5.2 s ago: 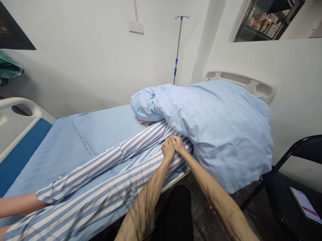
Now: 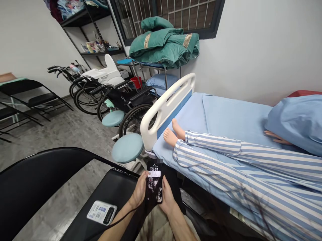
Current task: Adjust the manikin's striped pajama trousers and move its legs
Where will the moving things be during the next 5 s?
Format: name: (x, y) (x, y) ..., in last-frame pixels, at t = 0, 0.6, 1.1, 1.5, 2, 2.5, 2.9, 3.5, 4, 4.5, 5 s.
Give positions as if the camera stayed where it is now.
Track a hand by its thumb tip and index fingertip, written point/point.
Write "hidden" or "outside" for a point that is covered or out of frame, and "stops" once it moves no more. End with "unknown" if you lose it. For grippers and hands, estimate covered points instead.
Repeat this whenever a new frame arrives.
left hand: (148, 171)/(149, 172) (155, 174)/(154, 174) (151, 172)/(151, 172) (152, 172)/(152, 172) (152, 173)/(152, 172) (154, 174)/(153, 174) (154, 173)/(153, 174) (153, 174)/(152, 176) (155, 175)/(153, 176) (155, 175)/(154, 176) (162, 185)/(156, 176)
right hand: (161, 175)/(152, 176) (164, 176)/(154, 176) (153, 203)/(154, 179) (153, 196)/(154, 180) (153, 195)/(155, 180) (155, 189)/(155, 184) (156, 190)/(155, 184) (156, 193)/(157, 190) (157, 194)/(156, 191) (157, 194)/(157, 189) (159, 193)/(158, 190)

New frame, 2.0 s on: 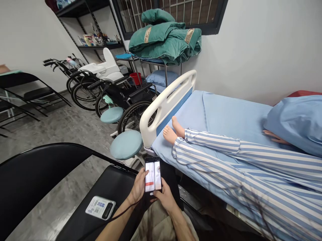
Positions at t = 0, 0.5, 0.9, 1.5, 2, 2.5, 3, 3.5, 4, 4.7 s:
black smartphone with cable: (152, 176) (155, 178) (155, 177) (154, 178) (155, 179) (156, 180) (158, 180) (159, 180) (159, 182) (158, 185)
left hand: (151, 170)/(151, 169) (153, 171)/(152, 171) (152, 171)/(152, 171) (152, 171)/(151, 173) (153, 172)/(152, 173) (154, 172)/(153, 173) (160, 182)/(155, 173) (161, 180)/(155, 174) (159, 174)/(157, 170) (159, 174)/(158, 170)
right hand: (152, 192)/(154, 177) (154, 185)/(153, 181) (154, 187)/(154, 181) (155, 190)/(155, 186) (155, 191)/(155, 187) (156, 190)/(156, 186) (158, 189)/(157, 187) (159, 189)/(157, 185) (160, 188)/(156, 186) (159, 191)/(156, 189)

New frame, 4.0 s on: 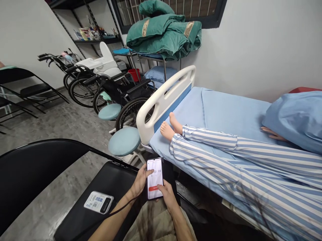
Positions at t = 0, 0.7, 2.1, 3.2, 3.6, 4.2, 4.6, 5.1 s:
black smartphone with cable: (155, 178) (154, 181) (155, 180) (158, 185) stops
left hand: (155, 170)/(153, 166) (156, 170)/(154, 166) (155, 167)/(155, 165) (157, 171)/(157, 164) (157, 172)/(158, 165) (158, 174)/(158, 162) (160, 176)/(158, 163) (155, 169)/(158, 161)
right hand: (156, 184)/(153, 182) (155, 187)/(152, 185) (158, 192)/(154, 186) (160, 199)/(156, 186) (160, 199)/(155, 186) (159, 201)/(155, 188) (159, 201)/(156, 188) (159, 197)/(155, 185)

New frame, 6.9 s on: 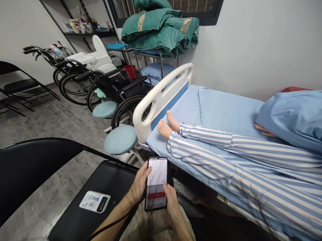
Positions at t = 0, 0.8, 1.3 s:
left hand: (152, 166)/(157, 160) (154, 166)/(157, 160) (161, 174)/(159, 163)

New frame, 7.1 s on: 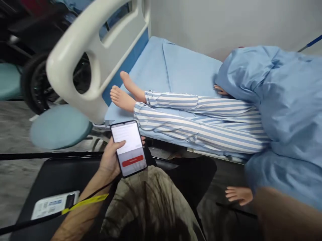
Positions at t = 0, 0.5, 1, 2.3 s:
black smartphone with cable: (129, 149) (135, 148) (143, 154) (128, 156)
left hand: (131, 141)/(131, 128) (138, 142)/(137, 129) (140, 144)/(144, 134) (113, 149)/(118, 144)

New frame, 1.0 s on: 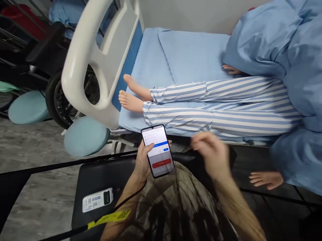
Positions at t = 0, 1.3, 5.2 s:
black smartphone with cable: (158, 151) (142, 155) (124, 182)
left hand: (154, 143)/(156, 132) (130, 150)/(134, 144) unknown
right hand: (183, 145)/(183, 145) (146, 150)/(147, 151) unknown

